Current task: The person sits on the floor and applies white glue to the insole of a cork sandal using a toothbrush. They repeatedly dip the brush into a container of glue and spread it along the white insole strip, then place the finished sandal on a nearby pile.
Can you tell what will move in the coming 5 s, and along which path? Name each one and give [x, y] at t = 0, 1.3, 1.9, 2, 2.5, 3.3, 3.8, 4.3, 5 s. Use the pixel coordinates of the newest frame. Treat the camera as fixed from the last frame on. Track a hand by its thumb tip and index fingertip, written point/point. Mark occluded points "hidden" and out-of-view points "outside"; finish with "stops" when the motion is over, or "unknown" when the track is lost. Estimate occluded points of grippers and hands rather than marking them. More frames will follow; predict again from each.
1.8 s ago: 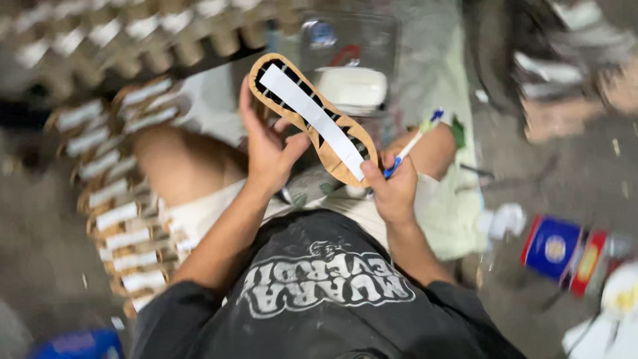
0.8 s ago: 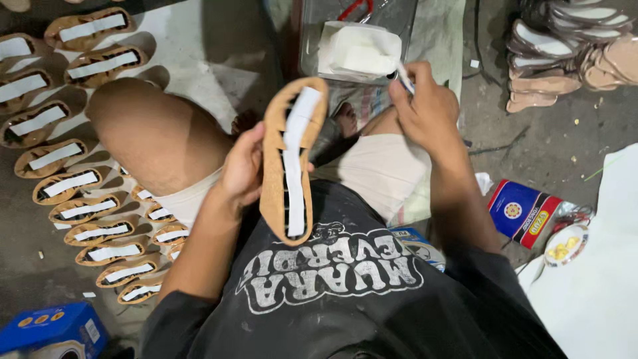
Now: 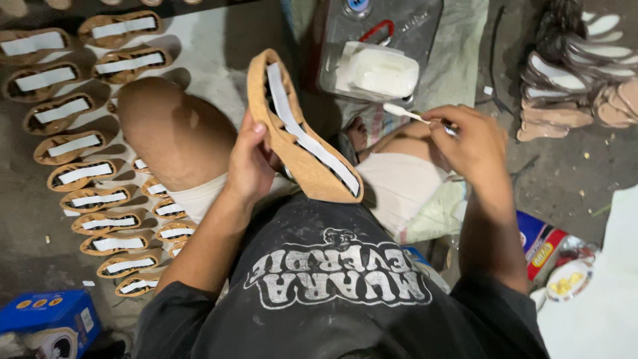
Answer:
cork wedge sandal sole with white strip: [297, 135] [332, 187] [333, 187] [329, 185] [302, 128] [329, 143] [338, 161] [334, 155] [339, 154]
white and blue toothbrush: [421, 118] [352, 144] [363, 136] [375, 107] [411, 73] [396, 130] [372, 129] [368, 154] [379, 144]
left hand: [258, 121]/[272, 103] [281, 147]/[330, 123] [281, 145]/[334, 127] [276, 139]/[333, 134] [275, 127]/[312, 126] [296, 146]/[313, 115] [314, 166]/[326, 128] [308, 165]/[318, 123] [315, 169]/[326, 126]
right hand: [428, 123]/[428, 113] [369, 146]/[367, 137] [380, 141]/[375, 129] [383, 131]/[377, 119] [420, 87]/[416, 76] [403, 136]/[404, 123] [381, 138]/[383, 131] [375, 154]/[374, 147] [383, 150]/[387, 143]

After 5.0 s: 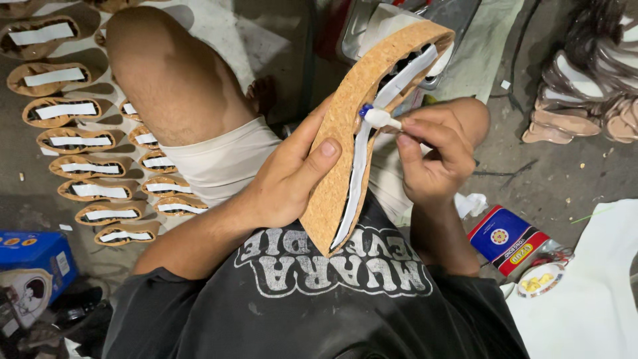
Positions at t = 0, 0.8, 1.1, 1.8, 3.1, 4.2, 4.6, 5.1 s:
cork wedge sandal sole with white strip: [361, 130] [316, 90] [300, 78] [348, 90] [331, 96] [290, 66] [319, 78] [329, 93]
white and blue toothbrush: [401, 125] [429, 50] [424, 54] [381, 137] [376, 178] [441, 54] [402, 122] [348, 155]
left hand: [334, 143]/[349, 95] [285, 96]/[308, 85] [268, 90]/[297, 80] [318, 114]/[327, 68] [307, 108]/[317, 65] [250, 70]/[266, 53] [270, 86]/[288, 51] [289, 96]/[306, 61]
right hand: [403, 132]/[410, 125] [437, 69]/[437, 59] [434, 61]/[434, 51] [387, 144]/[388, 132] [383, 170]/[385, 166] [441, 63]/[441, 51] [412, 130]/[413, 117] [358, 150]/[359, 145]

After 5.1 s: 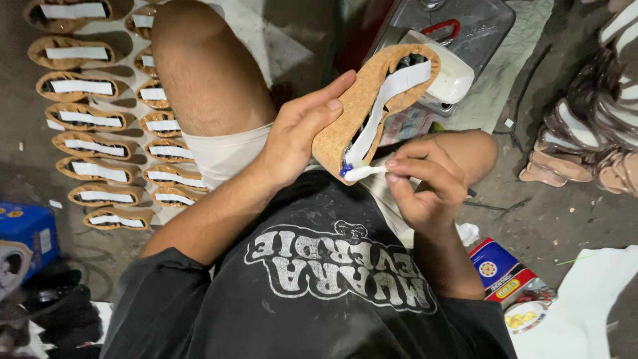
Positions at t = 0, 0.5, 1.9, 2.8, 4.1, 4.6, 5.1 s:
cork wedge sandal sole with white strip: [371, 110] [373, 122] [362, 126] [322, 137] [284, 90] [287, 82] [323, 108]
white and blue toothbrush: [383, 170] [398, 176] [455, 91] [532, 172] [335, 112] [393, 102] [457, 78]
left hand: [335, 108]/[353, 78] [340, 108]/[362, 90] [341, 80]/[378, 28] [339, 68]/[375, 79] [253, 32]/[297, 37] [268, 69]/[303, 74] [304, 98]/[310, 79]
right hand: [392, 166]/[396, 161] [410, 173]/[413, 167] [453, 109]/[471, 94] [458, 169]/[487, 123] [344, 122]/[348, 120] [395, 126]/[403, 106] [456, 84]/[456, 78]

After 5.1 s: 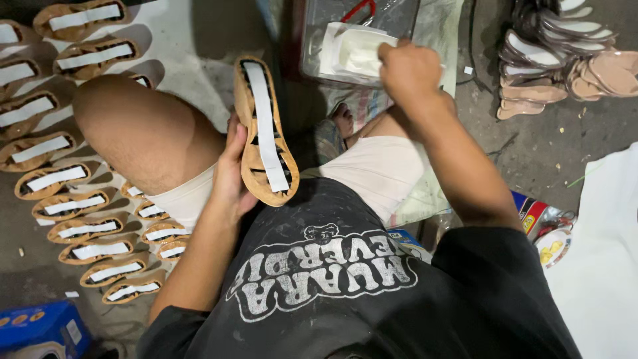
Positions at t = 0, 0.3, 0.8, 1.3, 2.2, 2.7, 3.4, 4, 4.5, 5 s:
cork wedge sandal sole with white strip: [263, 130] [258, 134] [302, 159] [302, 146] [284, 123] [274, 124] [258, 94] [256, 98] [280, 99] [284, 112]
white and blue toothbrush: [384, 55] [401, 99] [353, 85] [347, 114] [332, 151] [328, 184] [374, 55] [380, 104] [306, 146] [314, 190]
left hand: [239, 128]/[244, 107] [236, 129]/[238, 92] [279, 153]/[271, 101] [275, 148]/[260, 96] [260, 139]/[229, 89] [252, 133]/[222, 87] [224, 113]/[258, 94] [214, 120]/[233, 86] [234, 135]/[248, 91] [235, 135]/[255, 93]
right hand: [385, 61]/[383, 55] [412, 100]/[413, 94] [363, 98]/[366, 87] [350, 119]/[354, 112] [335, 149]/[337, 143] [335, 172]/[332, 167] [384, 64]/[382, 56] [389, 111]/[387, 101] [316, 154]/[313, 147] [321, 174]/[318, 169]

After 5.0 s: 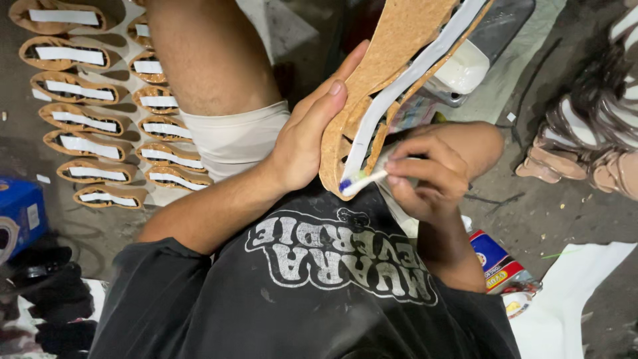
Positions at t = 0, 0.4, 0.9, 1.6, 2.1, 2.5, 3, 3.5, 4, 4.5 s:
cork wedge sandal sole with white strip: [397, 85] [391, 90] [373, 94] [378, 65] [395, 81] [387, 83] [323, 44] outside [340, 16] [324, 24]
white and blue toothbrush: [379, 176] [384, 178] [400, 171] [468, 188] [414, 196] [383, 213] [443, 140] [382, 113] [375, 147] [380, 175]
left hand: [340, 86]/[368, 49] [340, 86]/[369, 52] [323, 77]/[350, 43] [343, 80]/[350, 26] [363, 97]/[369, 47] [361, 91]/[365, 46] [270, 26]/outside [195, 17]/outside [274, 50]/outside [251, 34]/outside
right hand: [392, 162]/[394, 156] [392, 167]/[393, 161] [403, 166]/[409, 159] [413, 174]/[421, 150] [403, 133]/[425, 92] [381, 142]/[394, 109] [407, 131]/[410, 99] [375, 127]/[375, 104] [374, 155]/[381, 140] [382, 163]/[392, 146]

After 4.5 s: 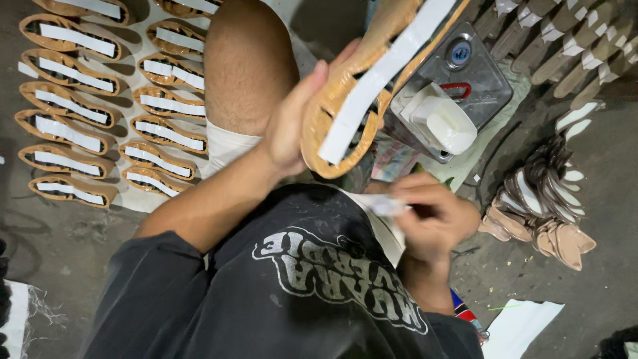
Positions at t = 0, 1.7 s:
left hand: [321, 63]/[366, 49] [78, 194]/[72, 202]
right hand: [398, 198]/[408, 185] [335, 132]/[352, 119]

